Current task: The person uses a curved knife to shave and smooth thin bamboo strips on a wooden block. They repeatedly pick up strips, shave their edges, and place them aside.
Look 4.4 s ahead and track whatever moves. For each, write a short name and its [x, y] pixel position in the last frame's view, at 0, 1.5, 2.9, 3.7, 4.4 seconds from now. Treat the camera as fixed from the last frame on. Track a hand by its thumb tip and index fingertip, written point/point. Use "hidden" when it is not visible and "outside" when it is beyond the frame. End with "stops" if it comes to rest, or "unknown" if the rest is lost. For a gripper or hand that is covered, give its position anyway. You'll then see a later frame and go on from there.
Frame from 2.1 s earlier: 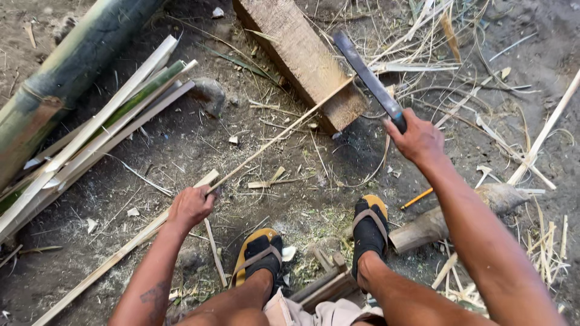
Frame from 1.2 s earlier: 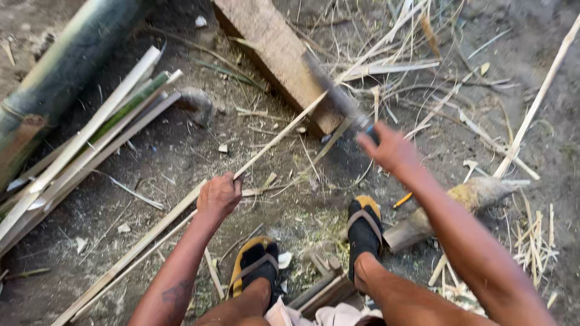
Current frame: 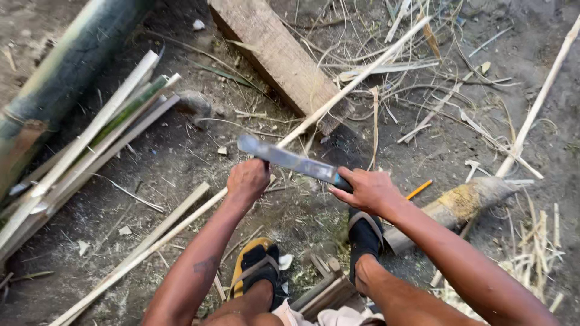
curved knife: [297, 163] [317, 127] [288, 168] [301, 139] [374, 77]
thin bamboo strip: [258, 161] [261, 163] [249, 171] [269, 162] [225, 185]
left hand: [262, 163]/[257, 172] [259, 171]/[257, 181] [240, 184]/[235, 196] [266, 170]/[266, 175] [224, 187]/[216, 194]
right hand: [337, 181]/[347, 167] [345, 166]/[361, 158] [331, 182]/[341, 170] [326, 180]/[340, 171] [376, 121]/[390, 126]

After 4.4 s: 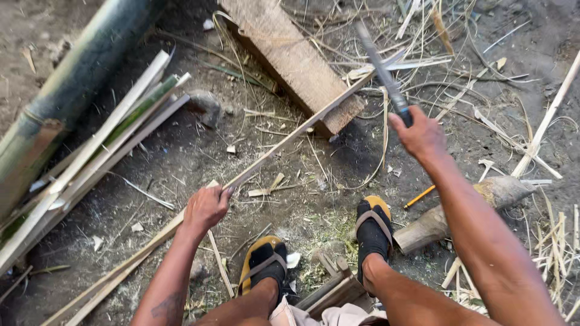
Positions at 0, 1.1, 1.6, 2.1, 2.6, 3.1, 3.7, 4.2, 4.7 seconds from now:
curved knife: [384, 74] [321, 128] [311, 141] [335, 112] [391, 69] [439, 42] [452, 79] [341, 131] [293, 135]
thin bamboo strip: [234, 184] [273, 164] [273, 168] [259, 174] [244, 186] [244, 180] [259, 92] outside outside
left hand: [233, 186]/[225, 192] [270, 168]/[265, 174] [273, 169]/[269, 178] [257, 182]/[251, 186] [239, 197]/[231, 200] [233, 196]/[228, 205] [238, 133]/[239, 137] outside/[227, 14] outside/[206, 6]
right hand: [386, 119]/[400, 124] [343, 171]/[358, 164] [337, 185]/[349, 172] [355, 157]/[369, 153] [398, 113]/[418, 113] [431, 81]/[450, 88] [464, 122]/[495, 117] [327, 175]/[334, 167] [301, 185]/[313, 169]

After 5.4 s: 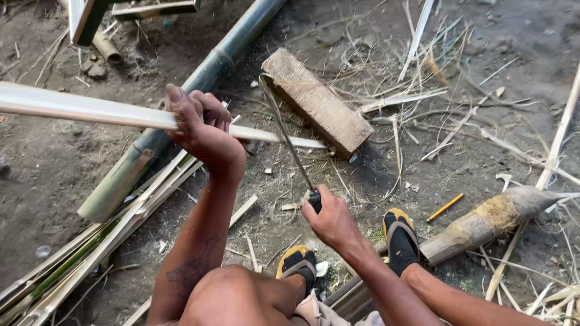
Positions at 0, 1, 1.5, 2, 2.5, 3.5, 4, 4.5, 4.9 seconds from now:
curved knife: [293, 149] [323, 132] [345, 143] [319, 137] [298, 163] [345, 163] [280, 137] [329, 152] [319, 133]
thin bamboo strip: [154, 119] [195, 65] [180, 72] [189, 94] [197, 130] [200, 85] [189, 110] [175, 97] [195, 99]
left hand: [170, 89]/[199, 119] outside/[156, 18] [162, 50]/[201, 73] [206, 70]/[227, 100] [212, 95]/[231, 118] [207, 94]/[237, 91] [198, 106]/[233, 114] [172, 97]/[213, 103] [226, 82]/[238, 119]
right hand: [302, 202]/[312, 201] [325, 176]/[338, 174] [341, 173]/[352, 173] [329, 189]/[335, 186] [306, 190]/[314, 184] [344, 194]/[349, 198] [311, 198]/[319, 193] [336, 179]/[343, 181] [332, 197]/[339, 198]

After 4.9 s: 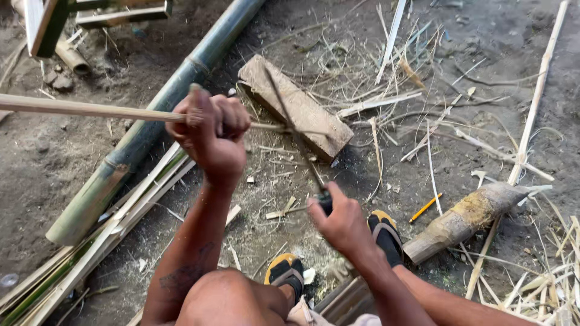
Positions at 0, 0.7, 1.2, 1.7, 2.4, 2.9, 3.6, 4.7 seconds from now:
curved knife: [299, 140] [280, 153] [325, 152] [342, 162] [299, 134] [337, 147] [272, 136] [279, 185]
thin bamboo strip: [163, 116] [147, 127] [141, 113] [160, 101] [176, 84] [159, 81] [161, 100] [144, 292]
left hand: [196, 98]/[212, 134] [170, 104]/[181, 136] [152, 93]/[174, 127] [175, 87]/[203, 114] [202, 93]/[226, 114] [166, 79]/[197, 101] [179, 95]/[208, 112] [189, 241]/[185, 240]
right hand: [315, 205]/[322, 205] [298, 205]/[308, 198] [338, 186]/[345, 185] [343, 190]/[354, 186] [310, 190]/[319, 193] [343, 176]/[350, 176] [302, 200]/[312, 201] [300, 214]/[310, 206]

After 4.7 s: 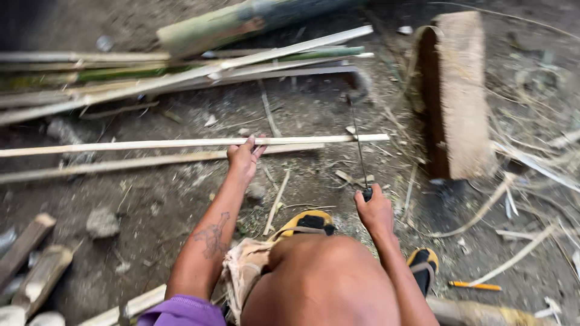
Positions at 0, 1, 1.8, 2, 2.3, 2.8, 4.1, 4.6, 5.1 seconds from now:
curved knife: [360, 152] [339, 156] [422, 187] [423, 183] [449, 176] [485, 200] [396, 174] [399, 166] [433, 163]
thin bamboo strip: [195, 143] [229, 148] stops
pale bamboo strip: [186, 75] [213, 88] [436, 146] [410, 148] [418, 145] [438, 143] [435, 148] [426, 149] [435, 150]
left hand: [252, 133]/[250, 130] [245, 86]/[243, 80] [319, 147]/[314, 153] [340, 177]/[336, 145] [347, 159]/[354, 154] [359, 153]/[360, 149] [348, 153]/[340, 155] [322, 158]/[319, 157] [383, 158]/[372, 152]
right hand: [357, 191]/[369, 191] [333, 199]/[341, 203] [388, 206]/[390, 210] [392, 209]/[404, 213] [424, 212]/[440, 215] [504, 262]/[525, 258] [401, 218]/[417, 222] [410, 210]/[424, 212] [428, 207]/[439, 216]

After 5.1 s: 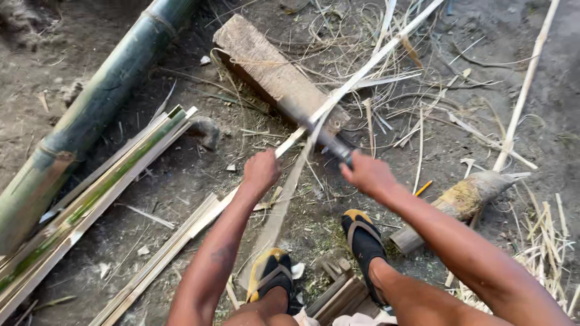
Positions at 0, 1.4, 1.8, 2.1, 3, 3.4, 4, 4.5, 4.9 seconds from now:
curved knife: [317, 133] [324, 121] [324, 123] [303, 155] [361, 138] [371, 140] [366, 145] [354, 155] [355, 164]
pale bamboo strip: [304, 129] [295, 131] [288, 143] [284, 147] [262, 152] stops
long bamboo sliver: [290, 190] [262, 165] [251, 174] [242, 188] [203, 185] [225, 134] [328, 127] [328, 111] [367, 96]
left hand: [282, 160]/[272, 161] [248, 197]/[243, 201] [240, 211]/[238, 211] [237, 216]/[240, 217] [222, 195]/[215, 183] [193, 172]/[198, 178] [284, 170]/[285, 168] [298, 144]/[298, 149] [327, 186]/[327, 154]
right hand: [342, 168]/[356, 166] [346, 154]/[360, 149] [348, 161]/[361, 153] [346, 172]/[350, 162] [362, 155]/[372, 167] [357, 189]/[362, 186] [356, 193]/[358, 191] [350, 191]/[352, 194] [350, 203]/[352, 204]

